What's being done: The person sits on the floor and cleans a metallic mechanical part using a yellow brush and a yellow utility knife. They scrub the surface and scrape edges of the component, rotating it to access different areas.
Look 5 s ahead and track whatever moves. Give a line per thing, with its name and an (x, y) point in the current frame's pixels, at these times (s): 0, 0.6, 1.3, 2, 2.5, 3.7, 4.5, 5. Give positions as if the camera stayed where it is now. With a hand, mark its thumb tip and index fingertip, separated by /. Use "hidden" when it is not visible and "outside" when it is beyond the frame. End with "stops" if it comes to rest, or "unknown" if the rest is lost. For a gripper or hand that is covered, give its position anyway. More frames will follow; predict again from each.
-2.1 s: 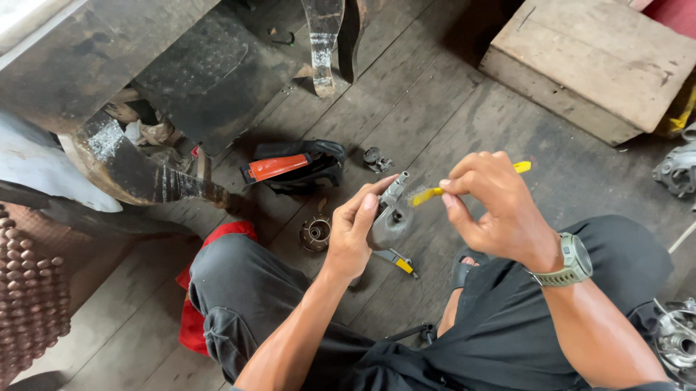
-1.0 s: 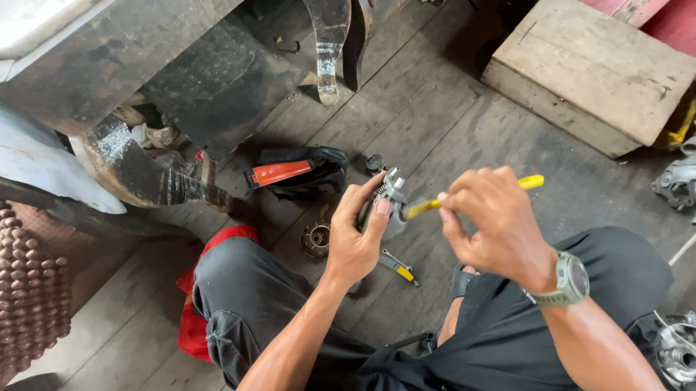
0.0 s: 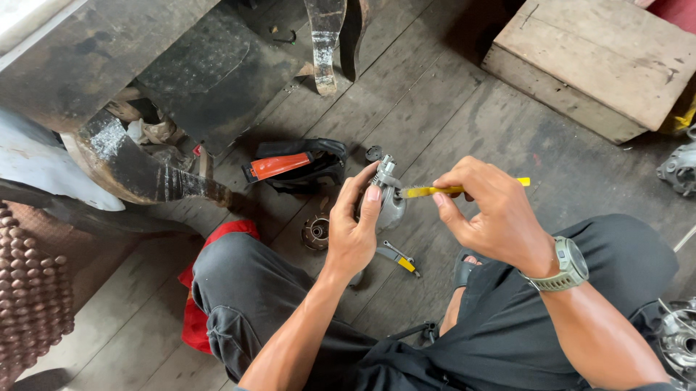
gray metal mechanical part: (386, 199) (391, 198) (389, 200) (389, 201) (378, 194) (380, 205) (374, 203) (370, 203)
thin yellow brush: (463, 188) (474, 184) (474, 183) (468, 180) (457, 188) (452, 210) (452, 215) (463, 162)
left hand: (375, 188)/(378, 160) (412, 218)/(383, 162) (413, 219)/(379, 161) (413, 221)/(377, 163) (398, 218)/(368, 157) (404, 207)/(385, 174) (410, 209)/(377, 177) (407, 210)/(372, 174)
right hand: (435, 190)/(435, 186) (438, 192)/(448, 194) (434, 194)/(451, 205) (432, 195)/(448, 202) (441, 188)/(444, 180) (427, 210)/(436, 212) (438, 211)/(438, 210) (454, 159)/(460, 157)

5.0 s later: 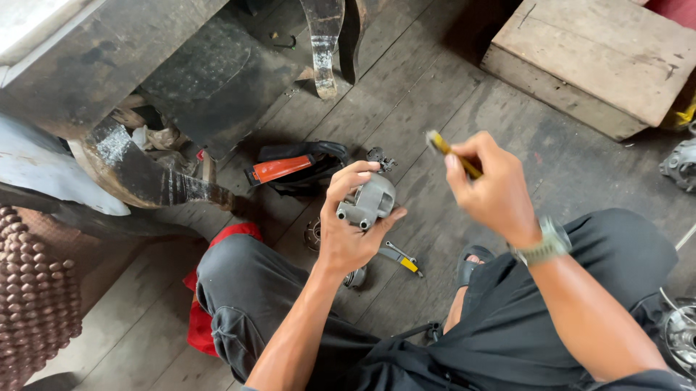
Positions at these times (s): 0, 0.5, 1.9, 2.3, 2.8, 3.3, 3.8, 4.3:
gray metal mechanical part: (369, 202) (371, 206) (352, 197) (371, 202) (369, 203) stops
thin yellow brush: (461, 161) hidden (419, 238) stops
yellow and gray utility knife: (401, 258) (401, 258) (474, 126) (483, 193) (471, 214) (463, 215) (461, 222) (458, 228)
left hand: (406, 208)/(370, 174) (404, 215)/(375, 172) (388, 200)/(353, 161) (408, 206)/(380, 167) (408, 208)/(378, 169) (401, 206)/(376, 169) stops
right hand: (452, 158)/(458, 156) (410, 230)/(405, 218) (444, 129)/(459, 117) (449, 192)/(442, 179) (429, 207)/(431, 189) (425, 211)/(423, 194) (424, 211)/(421, 198) (418, 218)/(420, 200)

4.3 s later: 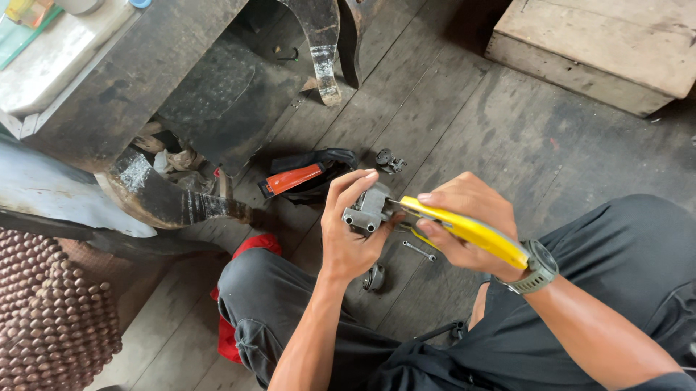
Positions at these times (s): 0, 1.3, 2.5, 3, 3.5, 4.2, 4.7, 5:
yellow and gray utility knife: (464, 227) (465, 235) (480, 236) (475, 228) (504, 198) (458, 255) (444, 257) (443, 256)
right hand: (421, 221)/(421, 203) (422, 229)/(420, 210) (435, 228)/(433, 212) (432, 220)/(429, 205) (465, 188)/(456, 180) (419, 240)/(413, 224) (418, 230)/(410, 220) (415, 225)/(409, 219)

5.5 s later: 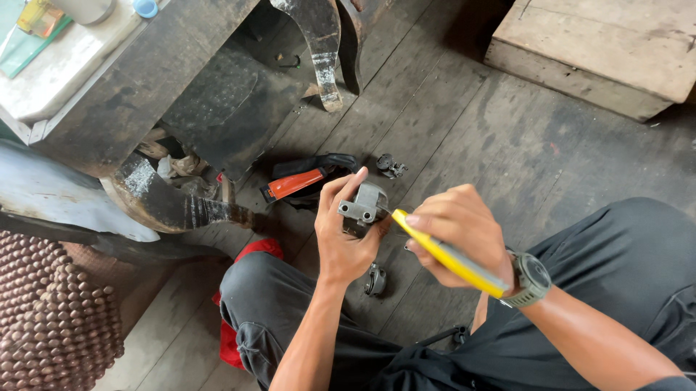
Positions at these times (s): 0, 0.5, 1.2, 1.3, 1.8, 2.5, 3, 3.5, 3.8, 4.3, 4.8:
yellow and gray utility knife: (448, 254) (479, 199) (469, 224) (465, 230) (454, 247) (446, 259) (444, 261) (443, 259) (442, 263) (446, 266) (478, 237)
right hand: (412, 239)/(406, 225) (432, 199)/(429, 187) (423, 211)/(425, 193) (421, 215)/(425, 196) (414, 227)/(413, 211) (413, 238)/(407, 223) (412, 239)/(407, 218) (415, 236)/(408, 213) (419, 238)/(410, 213) (419, 239)/(407, 213) (431, 226)/(435, 210)

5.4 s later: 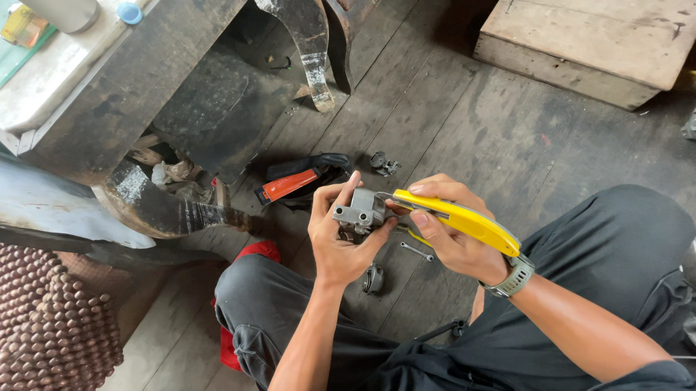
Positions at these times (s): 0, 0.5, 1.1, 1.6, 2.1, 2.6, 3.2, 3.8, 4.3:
yellow and gray utility knife: (459, 217) (456, 221) (454, 239) (458, 238) (483, 227) (468, 231) (472, 228) (474, 225) (476, 221)
left hand: (393, 217)/(353, 174) (393, 217)/(354, 174) (392, 220)/(355, 177) (393, 219)/(356, 178) (395, 220)/(358, 178) (399, 221)/(362, 180) (398, 220)/(363, 181) (398, 220)/(367, 181) (399, 220)/(369, 179)
right hand: (418, 205)/(417, 192) (413, 212)/(411, 197) (408, 225)/(404, 208) (414, 228)/(408, 211) (431, 217)/(432, 198) (419, 227)/(416, 208) (424, 226)/(418, 208) (426, 228)/(418, 212) (428, 222)/(420, 207)

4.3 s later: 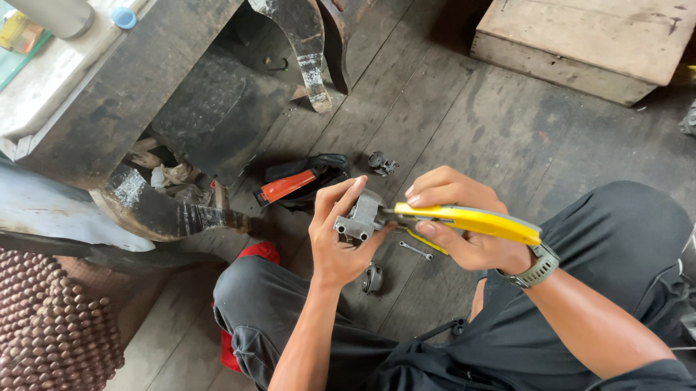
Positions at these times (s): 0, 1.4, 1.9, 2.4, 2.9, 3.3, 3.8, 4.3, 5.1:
yellow and gray utility knife: (470, 219) (483, 205) (474, 214) (467, 222) (484, 191) (477, 203) (476, 196) (486, 188) (474, 206)
right hand: (422, 221)/(414, 206) (428, 210)/(423, 201) (419, 220)/(416, 209) (411, 220)/(411, 205) (428, 206)/(426, 204) (419, 216)/(415, 210) (424, 207)/(418, 202) (432, 203)/(425, 201) (426, 217)/(417, 207)

